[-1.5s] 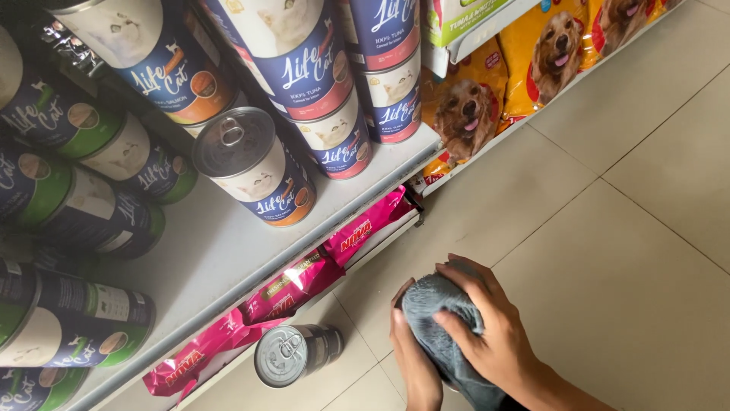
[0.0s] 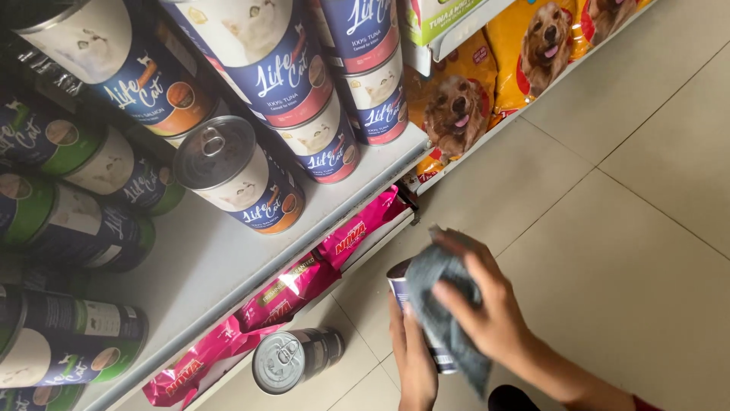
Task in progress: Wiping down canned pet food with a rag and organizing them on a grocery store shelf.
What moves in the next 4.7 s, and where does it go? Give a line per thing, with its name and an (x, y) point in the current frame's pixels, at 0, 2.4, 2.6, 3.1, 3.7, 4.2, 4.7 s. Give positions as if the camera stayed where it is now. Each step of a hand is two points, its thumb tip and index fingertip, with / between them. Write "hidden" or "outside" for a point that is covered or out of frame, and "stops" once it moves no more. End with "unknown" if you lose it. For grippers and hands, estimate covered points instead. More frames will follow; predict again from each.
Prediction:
blue-gray rag: (445, 308) (447, 342) (403, 334) (297, 216) (303, 217) (341, 201) (337, 220)
blue and orange cat food can: (416, 314) (338, 354) (160, 286) (66, 196) (113, 191) (131, 187) (155, 176)
left hand: (407, 305)/(410, 282) (404, 366)/(281, 319) (253, 314)/(112, 217) (112, 185)/(30, 108) (164, 231)/(99, 159) (189, 232)/(123, 179) (221, 224)/(143, 171)
right hand: (433, 289)/(441, 240) (446, 364)/(435, 352) (365, 263)/(354, 253) (193, 193)/(249, 96) (210, 194)/(272, 104) (266, 184)/(327, 100) (270, 210)/(308, 121)

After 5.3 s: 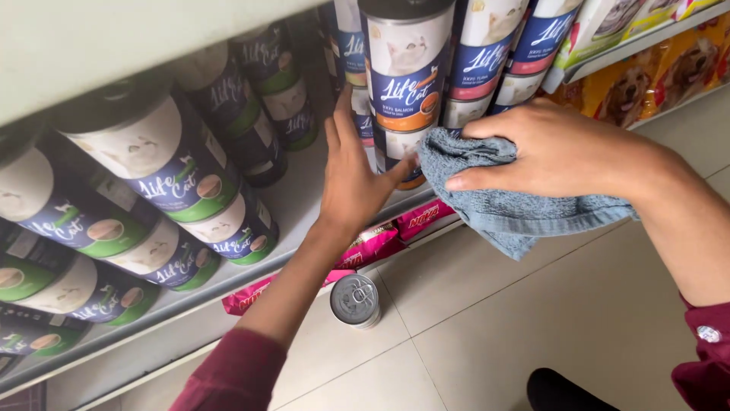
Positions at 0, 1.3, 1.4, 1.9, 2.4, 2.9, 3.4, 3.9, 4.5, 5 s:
blue-gray rag: (502, 200) (478, 251) (478, 250) (461, 188) (450, 238) (463, 192) (421, 248) (464, 242) (429, 217) (427, 195)
blue and green cat food can: (355, 300) (411, 322) (429, 306) (445, 265) (421, 279) (445, 272) (414, 229) (406, 190) (347, 160) (357, 185)
left hand: (414, 159)/(346, 86) (398, 366)/(404, 278) (427, 351)/(416, 247) (402, 193)/(419, 183) (419, 213)/(446, 213) (418, 185)/(465, 203) (386, 130)/(450, 141) (365, 125)/(445, 136) (374, 139)/(299, 95) (402, 202)/(316, 110)
right hand: (449, 188)/(464, 145) (442, 241)/(432, 216) (456, 236)/(434, 214) (450, 188)/(437, 154) (448, 281)/(421, 231) (444, 164)/(436, 147) (461, 293)/(475, 212) (445, 265)/(498, 188) (425, 241)/(430, 167) (423, 207)/(419, 156)

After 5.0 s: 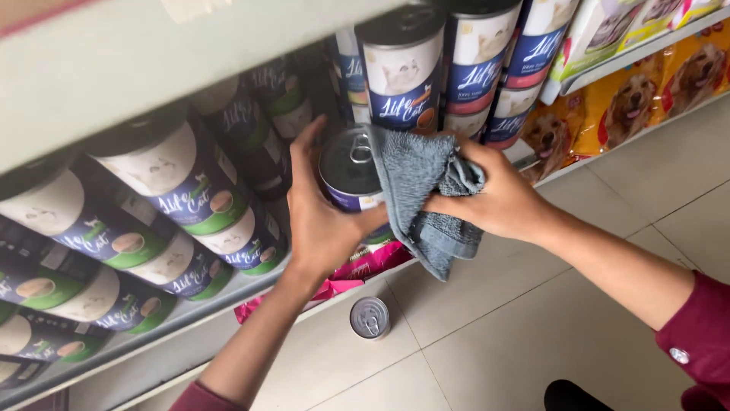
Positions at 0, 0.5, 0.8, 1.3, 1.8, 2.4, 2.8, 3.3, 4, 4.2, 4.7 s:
blue-gray rag: (424, 194) (418, 192) (424, 186) (429, 191) (427, 190) (444, 168) (409, 130) (390, 147) (501, 46) (430, 54) (506, 203)
blue and green cat food can: (358, 183) (338, 169) (326, 177) stops
blue and green cat food can: (277, 82) (277, 82) (289, 84) (307, 86) (323, 87) (319, 96) (393, 183) (388, 198) (452, 158) (472, 156) (433, 133)
left hand: (401, 200)/(321, 117) (377, 183)/(315, 125) (292, 75)/(260, 47) (318, 56)/(308, 41) (356, 96)/(318, 58) (356, 83)/(303, 38) (418, 215)/(370, 118) (408, 219)/(395, 179) (529, 194)/(446, 77) (518, 216)/(441, 87) (459, 172)/(350, 76)
right hand: (420, 206)/(417, 158) (413, 202)/(405, 151) (420, 193)/(413, 142) (426, 203)/(420, 144) (419, 193)/(412, 142) (446, 171)/(442, 139) (380, 227)/(388, 60) (378, 200)/(392, 121) (541, 57)/(451, 75) (484, 80)/(438, 104) (495, 127)/(466, 112)

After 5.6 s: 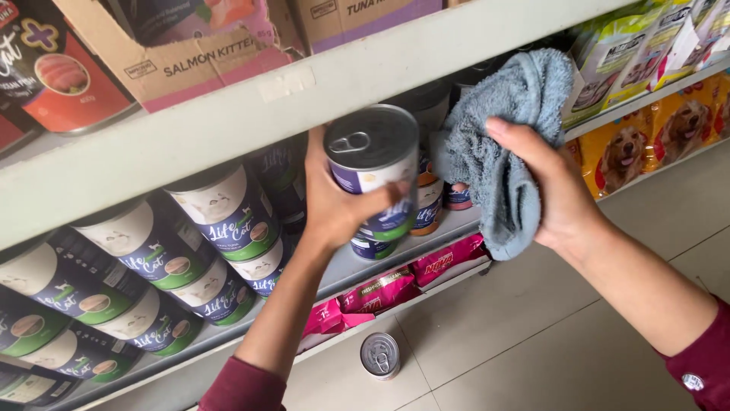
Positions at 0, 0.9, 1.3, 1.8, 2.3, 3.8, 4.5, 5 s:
blue-gray rag: (508, 143) (512, 131) (495, 136) (464, 157) (467, 164) (457, 191) (369, 182) (352, 178)
blue and green cat food can: (374, 171) (356, 164) (356, 164) (356, 164) (356, 164) (403, 175) (372, 131) (371, 125)
blue and green cat food can: hidden hidden hidden hidden hidden (340, 206) (335, 250) (333, 254)
left hand: (403, 186)/(360, 116) (305, 144)/(306, 128) (333, 161)/(328, 145) (323, 174)/(327, 176) (328, 181)/(327, 184) (367, 188)/(331, 182) (354, 205)/(332, 205) (352, 233)/(343, 183)
right hand: (494, 126)/(473, 129) (498, 124)/(487, 103) (476, 148)/(471, 126) (442, 173)/(438, 161) (446, 174)/(443, 159) (408, 210)/(456, 160) (385, 214)/(388, 158) (370, 210)/(371, 159)

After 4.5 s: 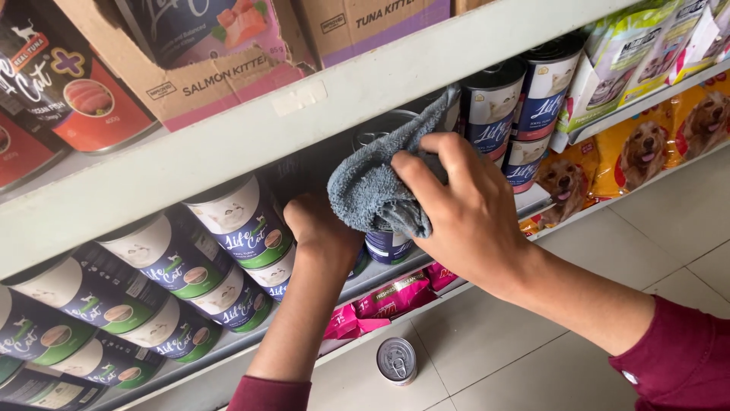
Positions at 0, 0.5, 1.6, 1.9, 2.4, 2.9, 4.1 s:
blue-gray rag: (382, 183) (364, 179) (474, 256) (545, 242) (517, 260) (519, 252) (504, 243)
blue and green cat food can: (389, 244) (389, 244) (389, 244) (389, 244) (369, 188) (356, 167) (353, 150)
blue and green cat food can: (382, 131) (382, 125) (371, 159) (371, 159) (349, 145) (343, 133) (344, 129)
blue and green cat food can: (348, 251) (346, 255) (425, 261) (482, 240) (468, 256) (469, 250) (456, 240)
left hand: (366, 206)/(344, 206) (364, 234)/(355, 183) (465, 263)/(432, 167) (379, 209)/(323, 178) (366, 192)/(326, 163) (355, 168)/(330, 145) (364, 162)/(332, 147)
right hand: (398, 214)/(401, 158) (383, 210)/(384, 159) (440, 303)/(430, 216) (516, 259)/(480, 214) (491, 270)/(476, 216) (494, 262)/(481, 213) (477, 252)/(466, 213)

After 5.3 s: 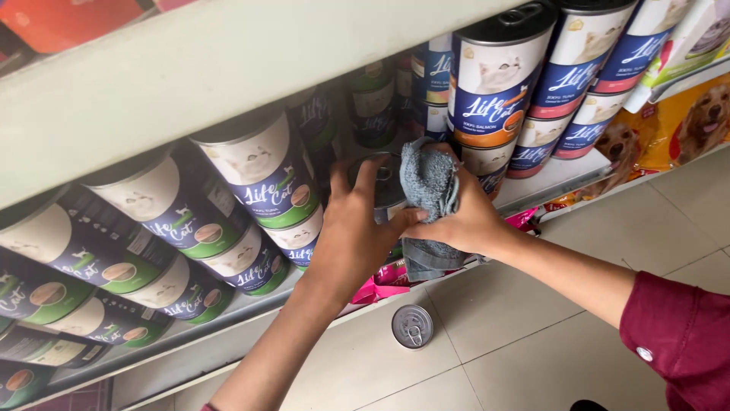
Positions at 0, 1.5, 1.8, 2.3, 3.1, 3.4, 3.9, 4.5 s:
blue-gray rag: (431, 200) (407, 309) (400, 306) (401, 315) (521, 277) (489, 305) (528, 272) (526, 201)
blue and orange cat food can: (412, 326) hidden hidden (397, 334) (474, 304) (461, 318) (462, 276) (493, 280)
blue and green cat food can: (386, 196) (370, 188) stops
left hand: (422, 218)/(382, 154) (393, 318)/(388, 272) (377, 343)/(361, 297) (386, 314)/(396, 306) (492, 312)/(481, 274) (462, 289)/(474, 269) (459, 279)/(445, 245) (514, 294)/(466, 251)
right hand: (402, 231)/(413, 158) (428, 340)/(389, 273) (430, 326)/(412, 292) (428, 345)/(391, 315) (529, 332)/(548, 277) (518, 353)/(514, 317) (509, 333)/(533, 256) (536, 224)/(504, 213)

